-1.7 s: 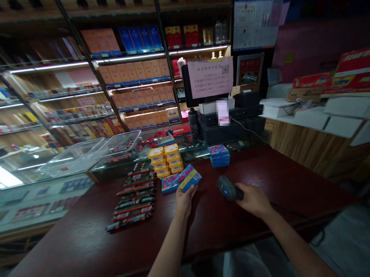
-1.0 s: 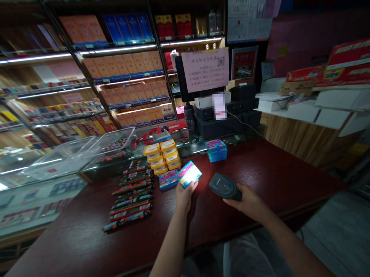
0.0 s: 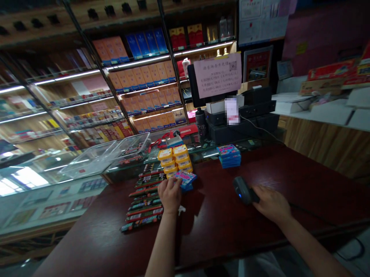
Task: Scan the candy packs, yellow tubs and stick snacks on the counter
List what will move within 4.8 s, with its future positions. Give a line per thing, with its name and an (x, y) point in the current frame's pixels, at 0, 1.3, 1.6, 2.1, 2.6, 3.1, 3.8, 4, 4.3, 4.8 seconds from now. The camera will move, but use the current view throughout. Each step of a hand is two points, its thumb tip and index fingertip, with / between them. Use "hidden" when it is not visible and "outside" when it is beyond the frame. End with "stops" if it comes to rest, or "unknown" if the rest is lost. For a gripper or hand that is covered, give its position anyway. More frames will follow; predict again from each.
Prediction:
blue and pink candy pack: (228, 151) (228, 151) (228, 151) (222, 151) (196, 174) (194, 176) (194, 176) (198, 176) (196, 170) (182, 182)
left hand: (178, 185)/(182, 179) (217, 171)/(222, 164) (229, 154)/(233, 149) (221, 158)/(223, 157) (202, 182)/(196, 179) (199, 183)/(194, 180) (200, 182)/(195, 180) (203, 183)/(198, 179) (197, 175)/(193, 174) (180, 187)/(184, 182)
right hand: (255, 197)/(251, 189) (256, 197)/(250, 191) (255, 197)/(249, 190) (256, 197)/(250, 190) (256, 198)/(251, 190) (237, 205)/(234, 196) (247, 200)/(246, 194) (253, 196)/(250, 189) (255, 196)/(250, 187) (254, 196)/(251, 190)

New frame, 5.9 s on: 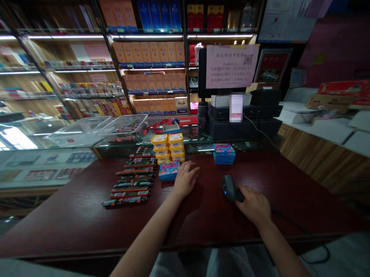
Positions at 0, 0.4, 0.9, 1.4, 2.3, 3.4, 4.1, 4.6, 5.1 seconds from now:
blue and pink candy pack: (224, 149) (224, 149) (223, 150) (198, 163) (190, 165) (169, 167) (163, 167) stops
left hand: (197, 175)/(202, 169) (221, 158)/(224, 150) (219, 156)/(220, 156) (202, 170)/(196, 166) (197, 171)/(190, 167) (167, 173)/(173, 167) (169, 175)/(169, 171) (159, 178)/(163, 171) (184, 176)/(187, 167)
right hand: (239, 196)/(237, 188) (239, 196)/(236, 188) (239, 196)/(236, 188) (238, 197)/(236, 187) (224, 196)/(223, 186) (237, 194)/(237, 186) stops

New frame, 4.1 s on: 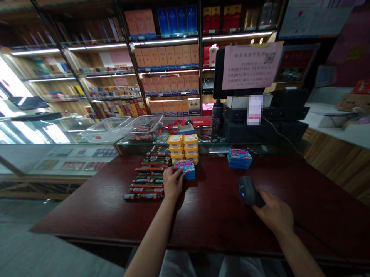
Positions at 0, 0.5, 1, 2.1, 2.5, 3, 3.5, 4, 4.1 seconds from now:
blue and pink candy pack: (240, 154) (240, 154) (240, 154) (226, 154) (210, 162) (208, 162) (209, 162) (198, 149) (191, 154)
left hand: (184, 173)/(184, 169) (174, 175)/(179, 169) (199, 175)/(202, 167) (222, 160)/(223, 158) (214, 168)/(209, 166) (212, 167)/(208, 165) (215, 169)/(209, 166) (198, 155)/(194, 154) (186, 160)/(187, 157)
right hand: (255, 198)/(255, 191) (254, 200)/(256, 192) (255, 199)/(254, 192) (255, 200)/(252, 191) (251, 197)/(250, 187) (250, 201)/(246, 192) (255, 198)/(255, 191) stops

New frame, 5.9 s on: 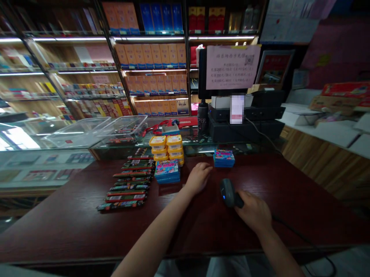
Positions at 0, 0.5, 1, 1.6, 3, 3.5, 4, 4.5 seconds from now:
blue and pink candy pack: (224, 155) (224, 155) (205, 157) (195, 164) (168, 159) (166, 168) stops
left hand: (210, 174)/(214, 168) (220, 163)/(224, 161) (204, 162)/(203, 161) (200, 171)/(195, 167) (166, 166)/(168, 162) (167, 178)/(169, 171) (160, 175)/(158, 171) (171, 174)/(173, 165)

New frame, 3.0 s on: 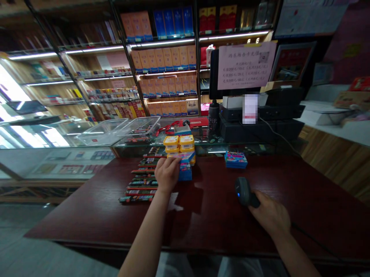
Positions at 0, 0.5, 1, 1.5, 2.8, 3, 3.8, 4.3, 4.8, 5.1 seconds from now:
blue and pink candy pack: (183, 157) (180, 165) stops
blue and pink candy pack: (236, 157) (236, 157) (236, 157) (236, 157) (232, 155) (216, 158) (210, 162) (211, 162) (209, 153) (183, 148)
left hand: (180, 163)/(182, 159) (181, 174)/(182, 169) (174, 172)/(172, 167) (185, 171)/(186, 163) (223, 161)/(224, 161) (217, 164)/(215, 163) (216, 169)/(211, 165) (217, 169)/(211, 167) (212, 159)/(208, 158) (180, 157)/(180, 153)

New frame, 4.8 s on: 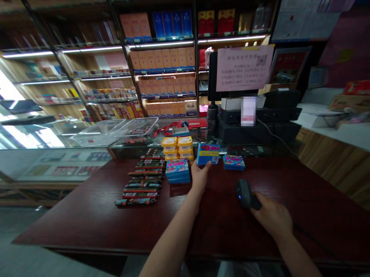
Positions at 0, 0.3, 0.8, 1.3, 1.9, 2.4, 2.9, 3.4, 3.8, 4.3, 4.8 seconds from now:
blue and pink candy pack: (208, 155) (182, 150) (178, 165) stops
blue and pink candy pack: (234, 160) (234, 160) (234, 160) (234, 160) (234, 160) (234, 160) (234, 160) (234, 160) (232, 160) (215, 161) (208, 166)
left hand: (211, 161)/(207, 160) (178, 159)/(178, 155) (174, 174)/(180, 167) (170, 174)/(167, 168) (169, 173)/(168, 166) (167, 173)/(169, 167) (182, 173)/(182, 163) (229, 173)/(236, 165) (232, 169)/(232, 165) (215, 166)/(212, 165) (212, 171)/(207, 169)

